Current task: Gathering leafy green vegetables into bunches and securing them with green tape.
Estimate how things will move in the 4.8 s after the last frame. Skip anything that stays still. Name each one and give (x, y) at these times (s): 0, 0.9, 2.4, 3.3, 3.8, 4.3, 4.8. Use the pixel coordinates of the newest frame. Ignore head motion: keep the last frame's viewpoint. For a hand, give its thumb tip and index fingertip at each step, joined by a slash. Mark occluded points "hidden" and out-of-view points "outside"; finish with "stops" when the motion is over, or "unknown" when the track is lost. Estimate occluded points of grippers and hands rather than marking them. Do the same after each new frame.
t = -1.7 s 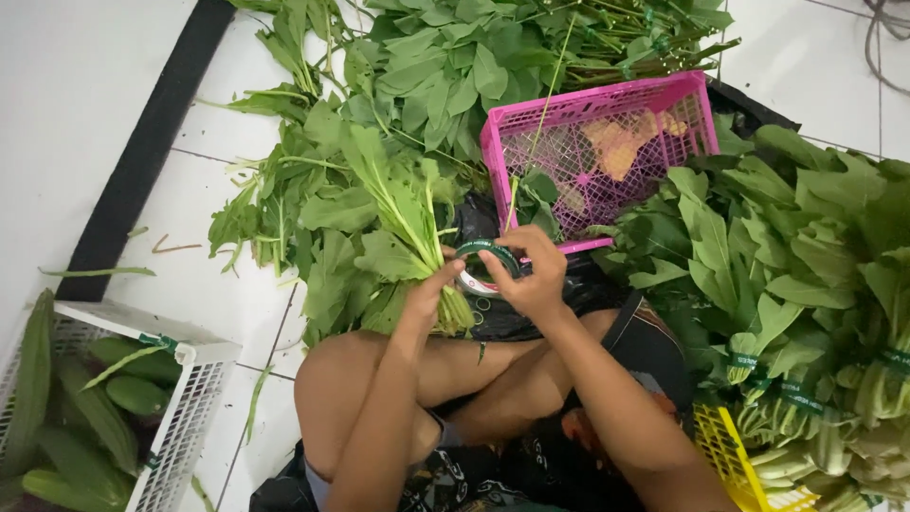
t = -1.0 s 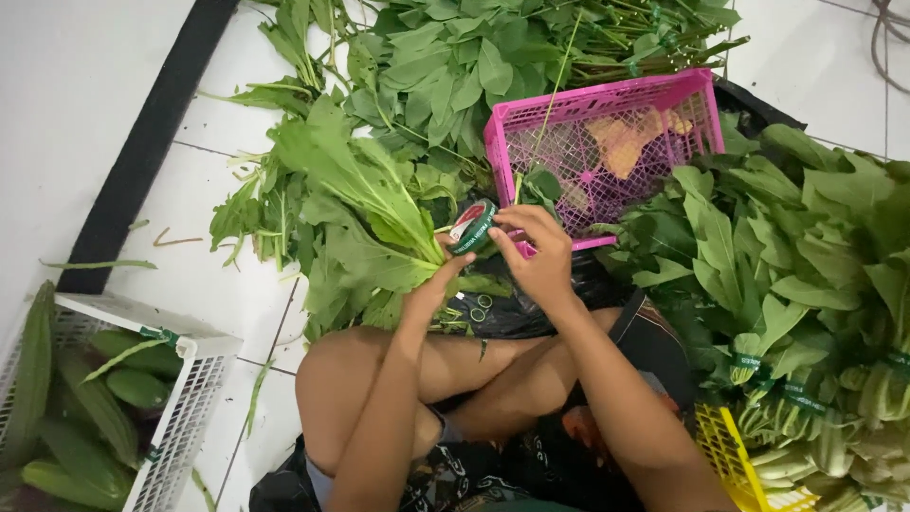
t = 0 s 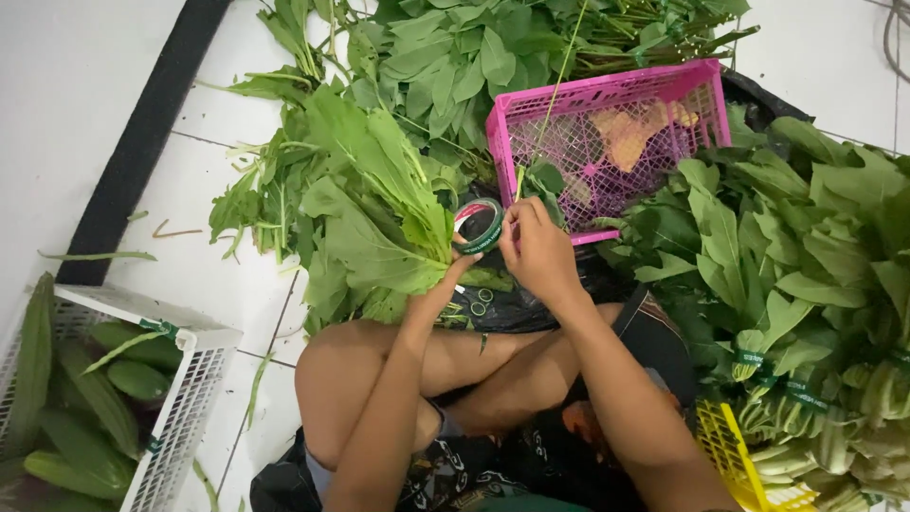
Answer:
bunch of leafy greens with pale stems: (402, 220) (413, 216) (419, 216) (425, 221) (413, 217) (415, 218) (422, 220)
roll of green tape: (478, 226) (488, 234) (481, 230) (482, 236) (472, 243) (463, 254) (461, 256)
left hand: (471, 259)/(465, 248) (483, 270)/(468, 253) (478, 266)/(462, 249) (474, 261)/(461, 242) (465, 246)/(451, 238) (464, 248)/(450, 246) (446, 232)/(447, 268)
right hand: (507, 221)/(512, 225) (531, 214)/(529, 221) (502, 220)/(502, 206) (553, 195)/(550, 200) (503, 225)/(505, 232) (475, 246)/(473, 251) (478, 241)/(471, 244)

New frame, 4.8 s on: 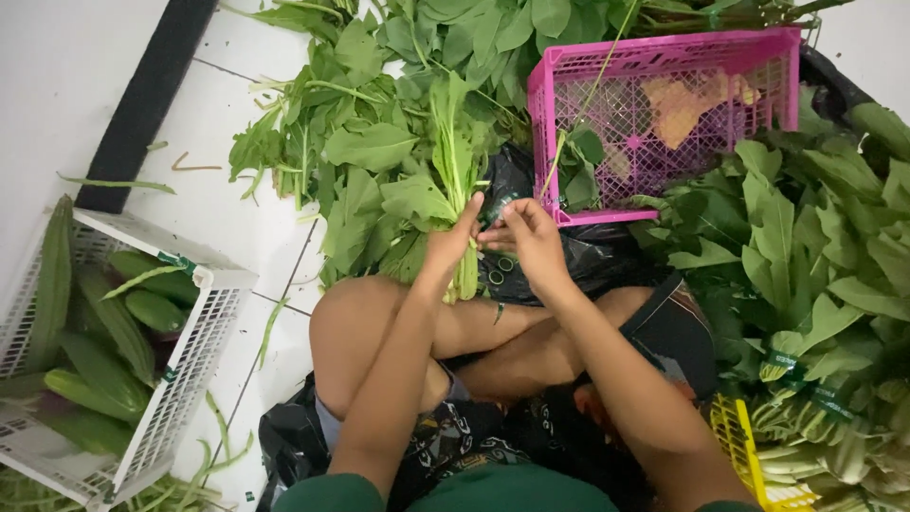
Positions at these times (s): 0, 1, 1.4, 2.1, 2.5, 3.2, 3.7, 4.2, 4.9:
left hand: (477, 197)/(474, 235) (469, 214)/(478, 225) (464, 216)/(476, 230) (480, 217)/(476, 216) (485, 211)/(475, 209) (464, 195)/(485, 210) (466, 201)/(478, 203) (475, 214)/(480, 205) (493, 221)/(482, 221)
right hand: (511, 210)/(503, 213) (495, 220)/(494, 226) (507, 220)/(501, 222) (493, 220)/(490, 226) (485, 229)/(485, 233) (501, 207)/(492, 223) (508, 208)/(493, 227) (506, 216)/(495, 239) (520, 210)/(507, 226)

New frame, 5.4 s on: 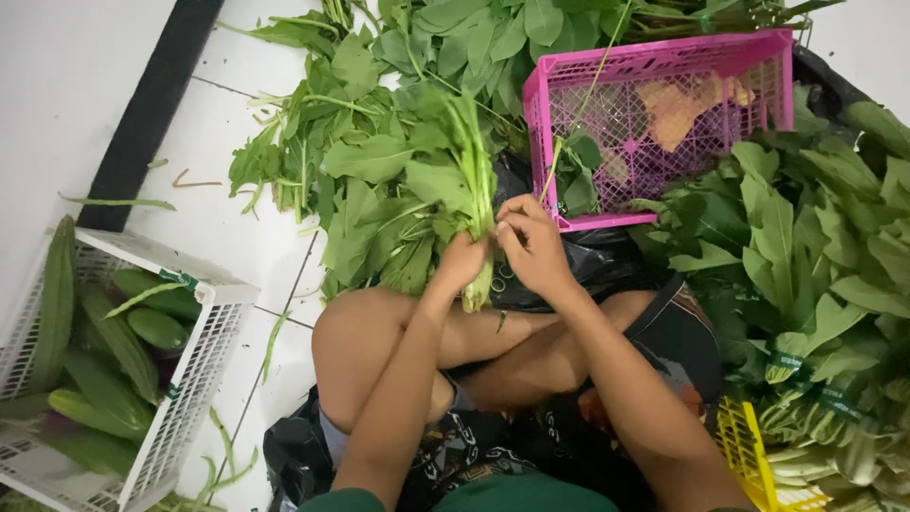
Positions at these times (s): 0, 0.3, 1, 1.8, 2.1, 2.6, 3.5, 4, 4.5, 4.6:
bunch of leafy greens with pale stems: (471, 192) (489, 189) (494, 188) (490, 196) (483, 196) (481, 197) (483, 191) (477, 193) (467, 197) (467, 198)
roll of green tape: hidden hidden hidden hidden hidden hidden (503, 247) (507, 241) (502, 230) (502, 228)
left hand: (487, 237)/(484, 251) (488, 252)/(489, 265) (499, 256)/(497, 267) (503, 259)/(499, 269) (501, 257)/(497, 266) (496, 262)/(487, 238) (497, 251)/(489, 220) (499, 234)/(493, 213) (497, 216)/(469, 215) (500, 214)/(465, 218)
right hand: (502, 227)/(503, 248) (489, 238)/(498, 260) (492, 237)/(503, 247) (489, 242)/(497, 252) (487, 243)/(493, 250) (493, 228)/(494, 241) (507, 208)/(506, 227) (501, 209)/(503, 230) (517, 208)/(519, 219) (515, 216)/(515, 221)

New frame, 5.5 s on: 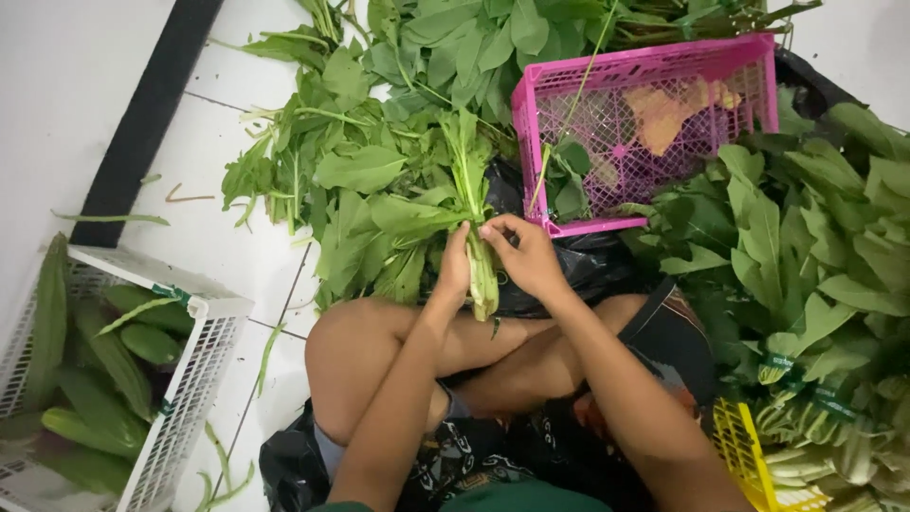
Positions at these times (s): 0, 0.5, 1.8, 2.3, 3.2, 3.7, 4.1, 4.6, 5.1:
left hand: (468, 218)/(465, 222) (472, 221)/(478, 220) (455, 227)/(475, 230) (452, 214)/(474, 248) (484, 224)/(477, 221) (472, 230)/(464, 228) (486, 230)/(472, 213) (493, 237)/(491, 242) (483, 240)/(459, 238)
right hand: (486, 232)/(484, 235) (483, 232)/(487, 243) (486, 209)/(488, 230) (489, 219)/(506, 234) (495, 235)/(490, 246) (487, 237)/(484, 249) (490, 243)/(487, 246) (483, 254)/(487, 237) (477, 261)/(484, 244)

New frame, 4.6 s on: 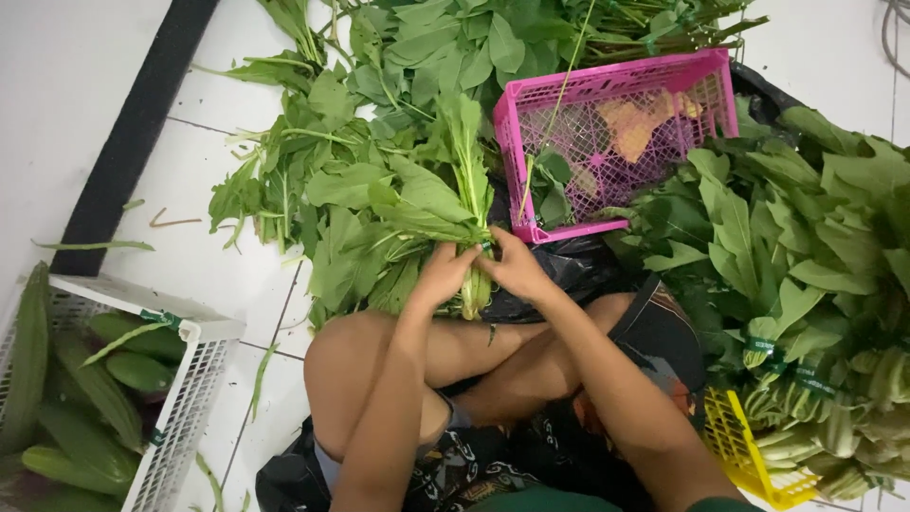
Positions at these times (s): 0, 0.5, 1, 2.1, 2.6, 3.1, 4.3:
roll of green tape: hidden hidden hidden (445, 246) (435, 247) (482, 223) (500, 200)
left hand: (481, 244)/(478, 249) (471, 247)/(448, 248) (470, 234)/(455, 247) (455, 228)/(461, 216) (434, 218)/(434, 207) (456, 222)/(456, 201) (436, 218)/(478, 243)
right hand: (471, 262)/(475, 245) (466, 268)/(471, 253) (470, 252)/(466, 240) (471, 236)/(476, 235) (477, 261)/(470, 229) (473, 227)/(472, 230) (517, 195)/(509, 193)

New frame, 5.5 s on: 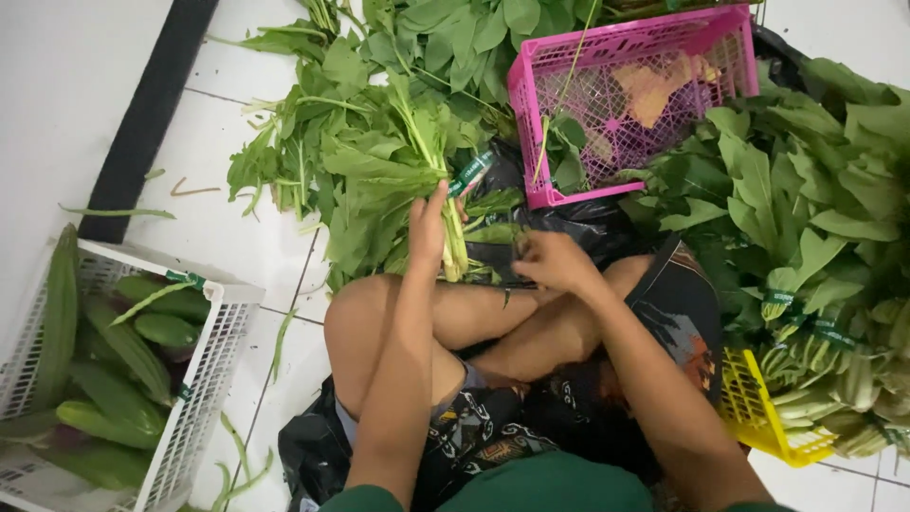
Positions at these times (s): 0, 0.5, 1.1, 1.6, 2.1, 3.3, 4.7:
bunch of leafy greens with pale stems: (431, 174) (447, 178) (470, 186) (464, 186) (470, 186) (467, 186) outside
roll of green tape: (472, 174) (498, 177) (523, 202) (517, 189) (518, 194) hidden (902, 301)
small black scissors: (518, 252) (495, 253) (518, 251) (511, 254) (505, 260) hidden (890, 314)
left hand: (442, 178)/(450, 205) (449, 198)/(472, 220) (482, 203)/(449, 209) (484, 193)/(485, 217) (472, 210)/(489, 220) (506, 214)/(477, 214) outside
right hand: (512, 267)/(524, 256) (494, 273)/(488, 257) (503, 263)/(501, 256) (498, 266)/(494, 265) (496, 269)/(490, 259) (512, 254)/(495, 238) outside

